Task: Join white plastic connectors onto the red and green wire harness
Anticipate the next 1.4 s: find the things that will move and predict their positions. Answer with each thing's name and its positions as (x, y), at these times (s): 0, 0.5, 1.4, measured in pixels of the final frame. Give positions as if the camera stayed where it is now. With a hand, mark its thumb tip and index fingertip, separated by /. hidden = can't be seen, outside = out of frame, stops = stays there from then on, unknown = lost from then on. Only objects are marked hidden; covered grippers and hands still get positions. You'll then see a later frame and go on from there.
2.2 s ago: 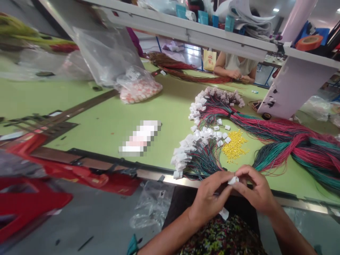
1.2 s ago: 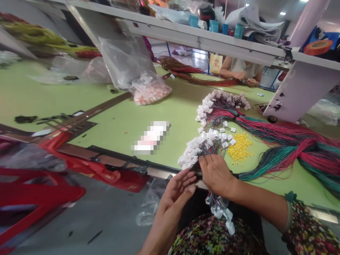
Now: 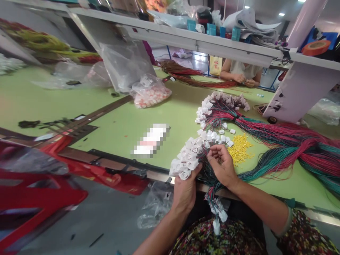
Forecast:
red and green wire harness with white connectors: (191, 159) (190, 164) (201, 187)
left hand: (203, 161)/(196, 153) (204, 168)/(201, 161) (197, 181)/(206, 157)
right hand: (209, 157)/(209, 151) (210, 153)/(207, 149) (198, 193)/(199, 184)

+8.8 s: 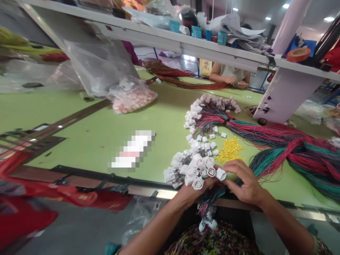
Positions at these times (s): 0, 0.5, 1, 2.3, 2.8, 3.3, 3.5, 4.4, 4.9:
red and green wire harness with white connectors: (195, 171) (196, 170) hidden (194, 170) (194, 170) (193, 171) (192, 174) (190, 182) (189, 184)
right hand: (226, 180)/(221, 173) (221, 169)/(216, 162) (214, 149)/(211, 136) (248, 155)/(247, 157) (247, 160)/(246, 162) (245, 158)/(244, 159) (245, 157)/(243, 160) (227, 179)/(219, 178) (224, 174)/(223, 175)

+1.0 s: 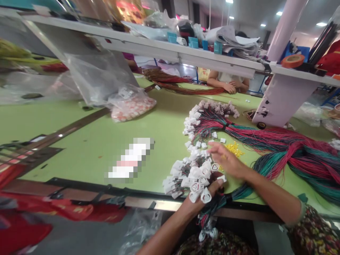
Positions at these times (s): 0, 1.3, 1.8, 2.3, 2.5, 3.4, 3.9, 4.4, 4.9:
red and green wire harness with white connectors: hidden (193, 178) (193, 179) (193, 180) (191, 183) (189, 192) (189, 194) (190, 195) (193, 189)
right hand: (214, 156)/(210, 143) (248, 161)/(247, 162) (248, 166)/(247, 168) (246, 163)/(244, 165) (245, 163)/(243, 165) (227, 187)/(219, 187) (224, 182)/(223, 183) (223, 182)/(224, 182) (221, 184)/(222, 178)

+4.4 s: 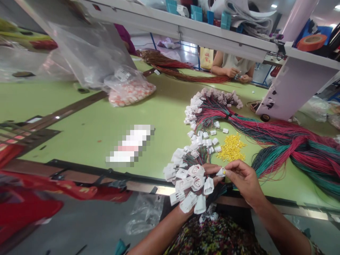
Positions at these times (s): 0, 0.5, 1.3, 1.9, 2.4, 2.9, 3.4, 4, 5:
red and green wire harness with white connectors: (191, 182) (194, 177) (195, 177) (196, 177) (200, 177) (191, 173) (190, 170) stops
right hand: (224, 172)/(226, 172) (222, 174)/(224, 168) (222, 221)/(224, 221) (234, 185)/(224, 186) (238, 180)/(233, 174) (234, 164)/(230, 165) (233, 164)/(230, 166) (230, 164)/(229, 168) (229, 168)/(226, 167)

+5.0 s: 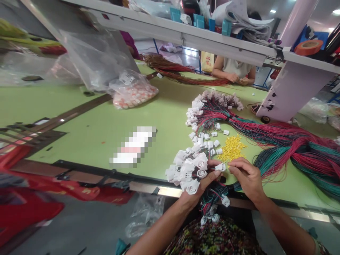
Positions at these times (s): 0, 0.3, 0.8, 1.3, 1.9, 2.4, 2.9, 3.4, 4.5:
red and green wire harness with white connectors: (191, 171) (190, 174) (190, 177) (190, 179) (191, 180) (191, 182) (189, 170) (203, 176) (193, 172)
small yellow plastic insert: (227, 166) (224, 173) (224, 173) (224, 173) (224, 172) hidden hidden hidden hidden
left hand: (220, 171)/(220, 166) (220, 173)/(220, 168) (220, 174)/(220, 170) (220, 175)/(221, 169) (219, 175)/(221, 171) (219, 175)/(222, 171) (213, 163)/(216, 161) (226, 184)/(223, 183) (224, 173)/(223, 168)
right hand: (229, 168)/(226, 168) (226, 174)/(223, 173) (225, 174)/(223, 173) (226, 174)/(224, 174) (225, 173)/(227, 171) (224, 172)/(225, 169) (229, 211)/(223, 211) (224, 180)/(220, 173) (236, 169)/(233, 171)

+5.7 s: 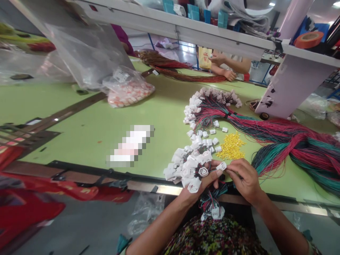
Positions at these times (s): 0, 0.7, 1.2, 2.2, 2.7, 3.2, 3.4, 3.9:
red and green wire harness with white connectors: (192, 168) (191, 175) (193, 176) (193, 177) (195, 177) (194, 172) stops
left hand: (222, 169)/(224, 166) (224, 175)/(223, 168) (225, 177)/(225, 172) (222, 171)/(225, 172) (229, 186)/(229, 184) (226, 174)/(226, 174) (224, 171)/(225, 170) (224, 170)/(225, 171)
right hand: (229, 170)/(224, 169) (230, 173)/(224, 171) (226, 171)/(227, 169) (224, 202)/(228, 200) (236, 189)/(225, 185) (241, 166)/(237, 166) (240, 162)/(237, 163) (238, 163)/(237, 165)

